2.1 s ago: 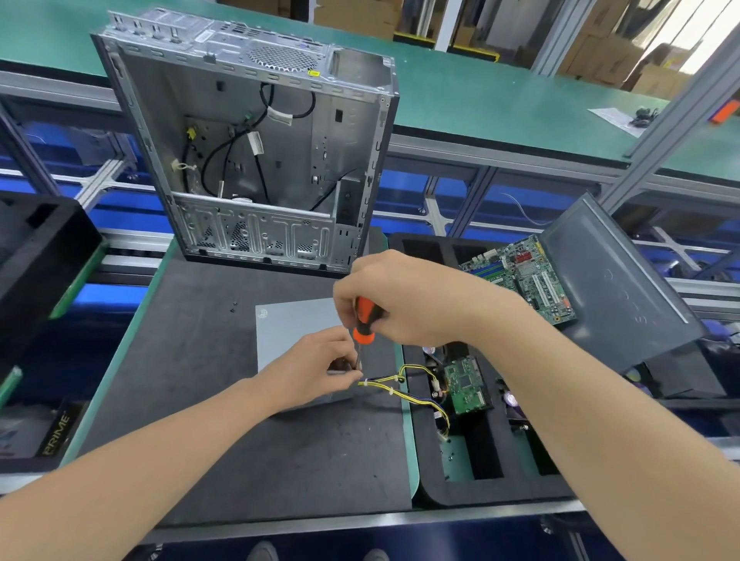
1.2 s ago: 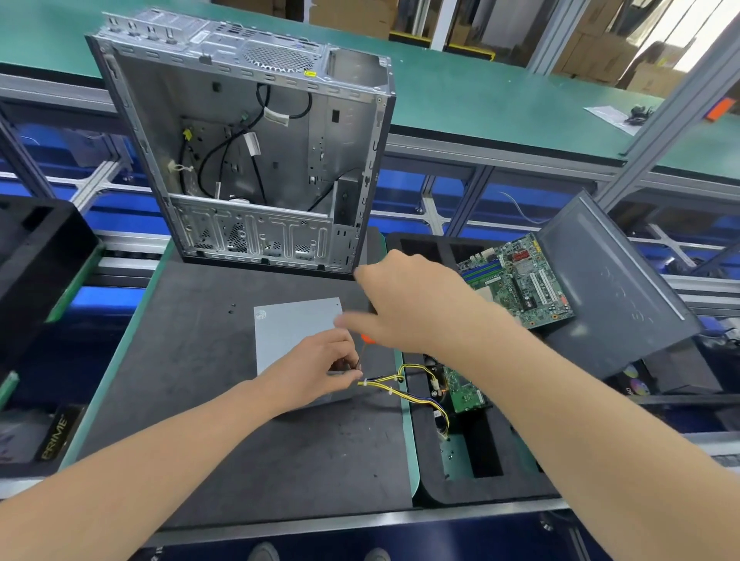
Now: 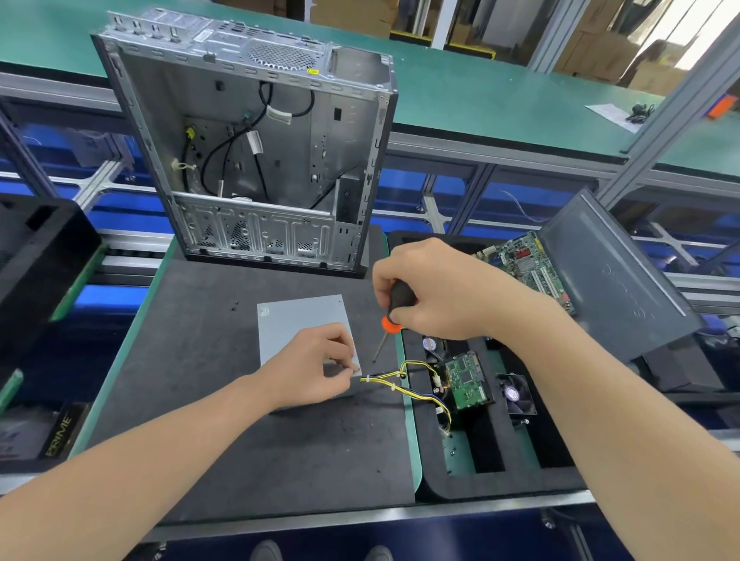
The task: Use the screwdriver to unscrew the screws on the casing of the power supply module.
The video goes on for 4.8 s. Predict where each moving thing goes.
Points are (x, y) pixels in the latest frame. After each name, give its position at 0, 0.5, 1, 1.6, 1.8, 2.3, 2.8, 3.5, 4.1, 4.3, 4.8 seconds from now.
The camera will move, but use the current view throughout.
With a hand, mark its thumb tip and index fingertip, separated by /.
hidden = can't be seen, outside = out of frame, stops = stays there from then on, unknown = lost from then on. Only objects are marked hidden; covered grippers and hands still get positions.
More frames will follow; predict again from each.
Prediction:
orange and black screwdriver: (393, 320) (390, 324) (382, 328) (382, 327) (381, 327) (368, 328) (360, 328) (360, 340) (391, 296) (364, 339) (379, 320)
left hand: (349, 370)/(351, 377) (344, 374)/(349, 380) (345, 367)/(354, 372) (339, 367)/(358, 361) (341, 366)/(359, 361) (365, 367)/(356, 371) (366, 368)/(346, 373) (362, 366)/(357, 373) (362, 361)/(360, 361) (363, 367)/(352, 375) (366, 369)/(351, 368)
right hand: (396, 313)/(386, 304) (394, 317)/(385, 310) (389, 319)/(378, 314) (388, 317)/(378, 312) (388, 316)/(379, 311) (346, 244)/(381, 294) (315, 297)/(367, 291) (315, 287)/(366, 314) (376, 256)/(361, 311) (329, 274)/(361, 325) (390, 236)/(378, 278)

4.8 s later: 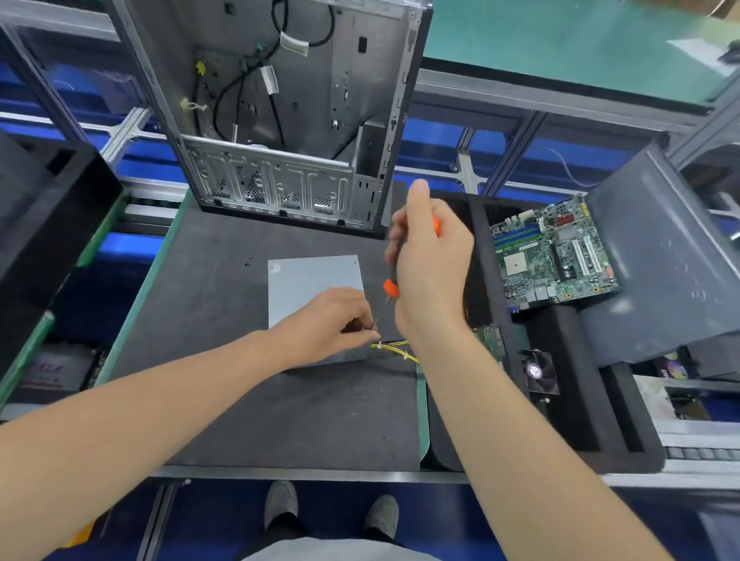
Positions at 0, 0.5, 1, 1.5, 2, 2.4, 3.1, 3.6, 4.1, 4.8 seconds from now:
orange and black screwdriver: (392, 286) (377, 271) (382, 284) (389, 283) (380, 292) (384, 290) stops
left hand: (378, 336)/(362, 333) (377, 332)/(358, 331) (352, 330)/(358, 314) (362, 332)/(362, 315) (359, 339)/(356, 313) stops
right hand: (410, 190)/(394, 238) (362, 192)/(372, 236) (370, 248)/(377, 238) (387, 250)/(394, 239) (379, 276)/(370, 262) (361, 246)/(396, 262) (363, 254)/(404, 258) (405, 282)/(378, 282) (368, 261)/(384, 259) (371, 265)/(381, 260)

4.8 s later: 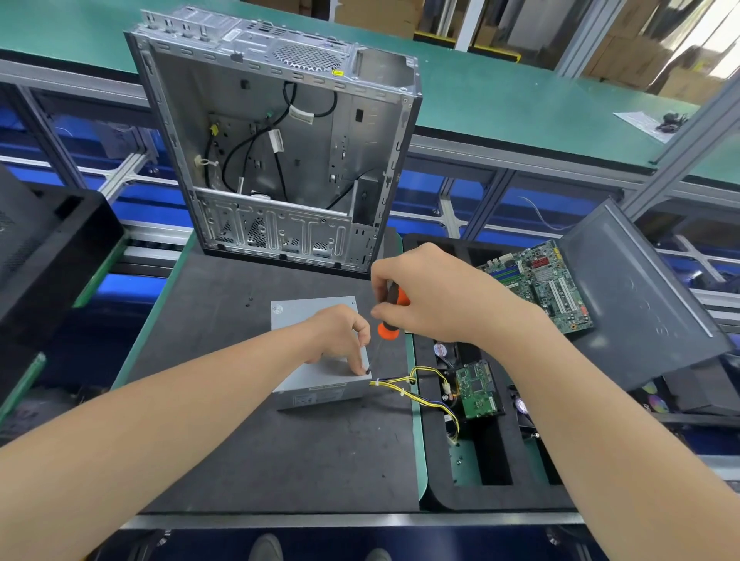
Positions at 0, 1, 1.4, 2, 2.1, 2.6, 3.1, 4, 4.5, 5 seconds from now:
left hand: (362, 376)/(357, 350) (359, 378)/(354, 350) (363, 377)/(354, 350) (361, 375)/(354, 350) (361, 375)/(355, 351) (362, 373)/(374, 367) (368, 371)/(376, 372) (371, 369)/(362, 368) stops
right hand: (374, 307)/(383, 302) (405, 318)/(384, 316) (385, 310)/(385, 310) (385, 314)/(387, 314) (391, 318)/(386, 316) (364, 299)/(395, 298) (389, 321)/(382, 309) (390, 325)/(376, 313) (380, 318)/(376, 311) (368, 305)/(380, 304)

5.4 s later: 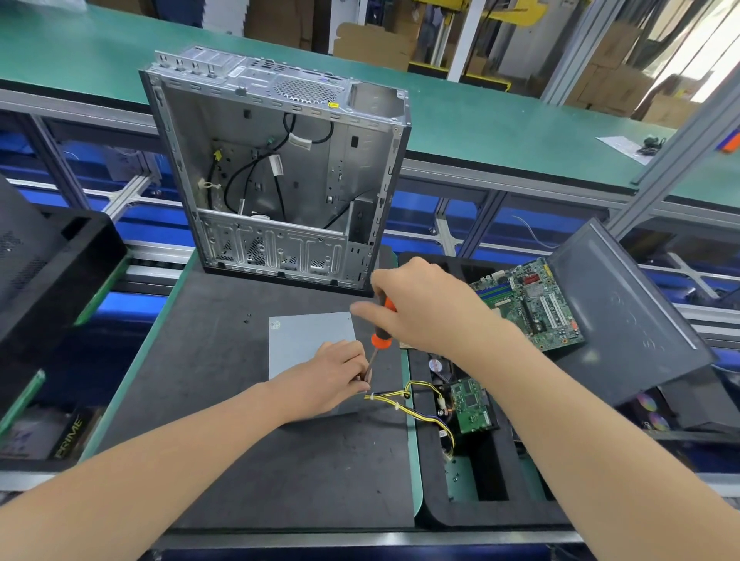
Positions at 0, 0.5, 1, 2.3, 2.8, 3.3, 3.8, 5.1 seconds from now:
orange and black screwdriver: (382, 338) (380, 339) (381, 336) (316, 301) (373, 305) (357, 318) (325, 304) (325, 304)
left hand: (368, 380)/(357, 379) (368, 381)/(354, 380) (368, 378)/(353, 374) (245, 326)/(246, 327) (222, 326)/(242, 315) (255, 343)/(264, 338) (276, 378)/(282, 372) (281, 321)/(277, 338)
right hand: (355, 308)/(390, 302) (359, 315)/(386, 303) (382, 321)/(375, 311) (327, 307)/(315, 291) (382, 318)/(375, 297) (362, 325)/(363, 313) (326, 314)/(328, 327) (334, 313)/(330, 313)

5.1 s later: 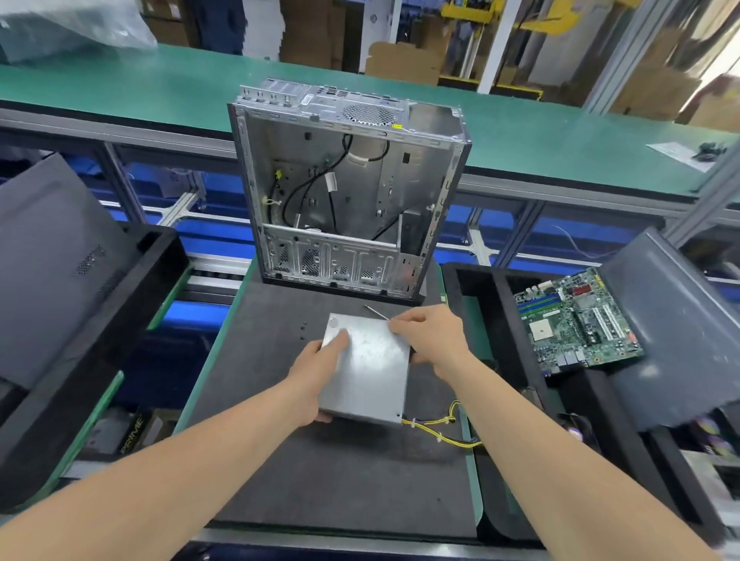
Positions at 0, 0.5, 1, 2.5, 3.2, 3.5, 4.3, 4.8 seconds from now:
power supply unit with yellow wires: (367, 369) (370, 358) (371, 366) (371, 371) (361, 378) (368, 371) (370, 367) (367, 391)
grey metal power supply cover: (367, 367) (370, 358) (371, 366) (371, 372) (358, 382) (366, 380) (369, 371) (367, 383)
left hand: (345, 329)/(338, 345) (340, 305)/(332, 330) (335, 328)/(334, 336) (327, 333)/(332, 335) (311, 349)/(331, 351) (317, 370)/(335, 352) (323, 330)/(343, 345) (342, 358)/(340, 375)
right hand: (393, 322)/(390, 322) (399, 320)/(397, 328) (411, 326)/(404, 340) (411, 344)/(397, 347) (360, 398)/(334, 308) (373, 354)/(388, 300) (390, 362)/(403, 349) (393, 364)/(404, 394)

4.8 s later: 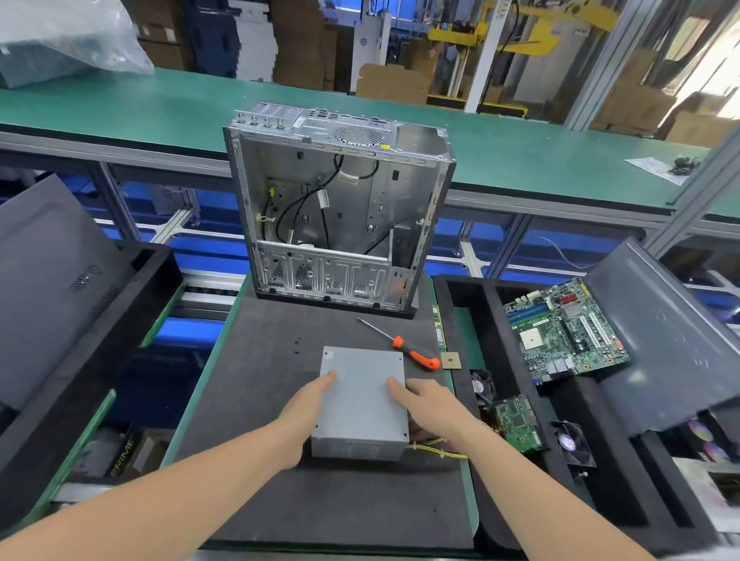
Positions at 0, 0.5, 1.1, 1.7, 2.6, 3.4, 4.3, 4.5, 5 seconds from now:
power supply unit with yellow wires: (361, 403) (366, 397) (384, 381) (385, 390) (379, 379) (370, 431) stops
grey metal power supply cover: (361, 394) (366, 384) (381, 377) (379, 384) (374, 360) (369, 384) (373, 377) (375, 372) (372, 333)
left hand: (336, 370)/(334, 388) (340, 374)/(329, 383) (352, 328)/(332, 368) (350, 356)/(352, 376) (343, 357)/(339, 373) (356, 429)/(344, 333) (342, 427)/(380, 326) (345, 420)/(382, 318) (370, 310)/(373, 261)
right hand: (386, 376)/(397, 405) (411, 446)/(413, 431) (418, 355)/(419, 369) (403, 368)/(425, 394) (398, 395)/(407, 388) (399, 439)/(403, 348) (406, 430)/(381, 336) (409, 425)/(381, 332) (404, 374)/(382, 293)

